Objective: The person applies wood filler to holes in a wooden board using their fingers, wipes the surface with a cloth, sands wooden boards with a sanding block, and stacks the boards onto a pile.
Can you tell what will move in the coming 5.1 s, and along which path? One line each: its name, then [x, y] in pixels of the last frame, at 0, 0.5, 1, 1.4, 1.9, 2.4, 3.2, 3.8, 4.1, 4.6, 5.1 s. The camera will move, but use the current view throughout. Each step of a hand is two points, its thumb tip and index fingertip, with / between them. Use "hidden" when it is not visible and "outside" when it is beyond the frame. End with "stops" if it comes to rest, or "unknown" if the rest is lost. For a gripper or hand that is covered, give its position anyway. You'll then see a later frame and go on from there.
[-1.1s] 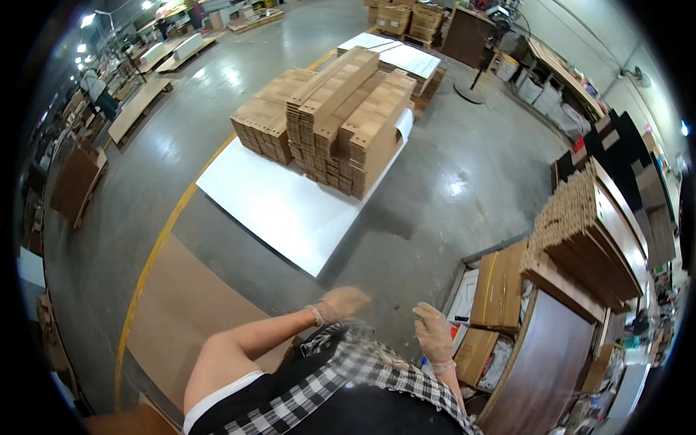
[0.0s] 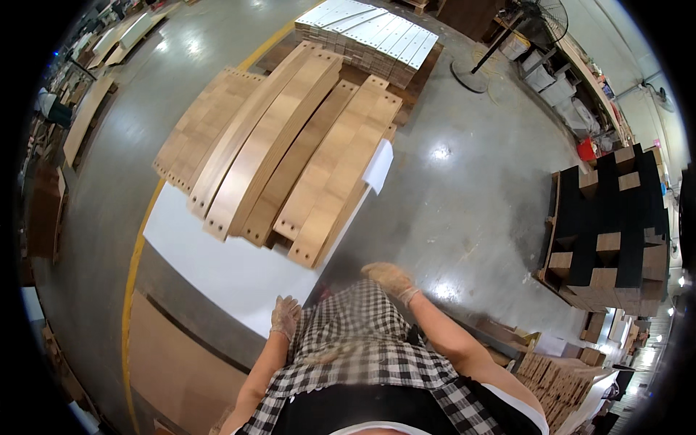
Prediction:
stack of light wooden boards with end holes: [348, 179] [348, 179] [378, 212] [380, 206] [383, 205] [388, 220] [334, 316] [319, 360] [318, 368] [325, 398] [356, 420]
left hand: [277, 296]/[289, 296] [270, 294]/[288, 284] [284, 307]/[292, 300] [285, 298]/[294, 291] [285, 292]/[297, 285] [273, 299]/[294, 298] [190, 339]/[209, 343] [178, 311]/[198, 321] [215, 279]/[228, 295] [330, 339]/[322, 345] [455, 413]/[437, 410]
right hand: [370, 280]/[363, 273] [399, 128]/[397, 133] unknown

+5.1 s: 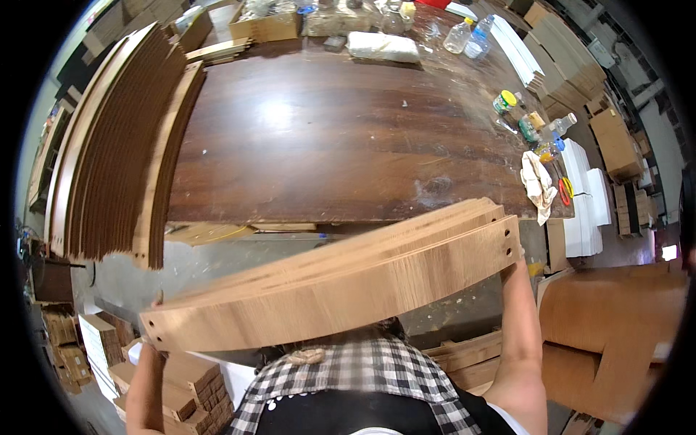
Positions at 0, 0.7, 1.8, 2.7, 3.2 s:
stack of light wooden boards with end holes: [339, 287] [346, 215] [363, 143] [360, 119] [358, 95]
left hand: [157, 290]/[178, 295] [201, 116]/[219, 126] [252, 65]/[255, 69] [238, 71]/[242, 78] [227, 84]/[226, 85]

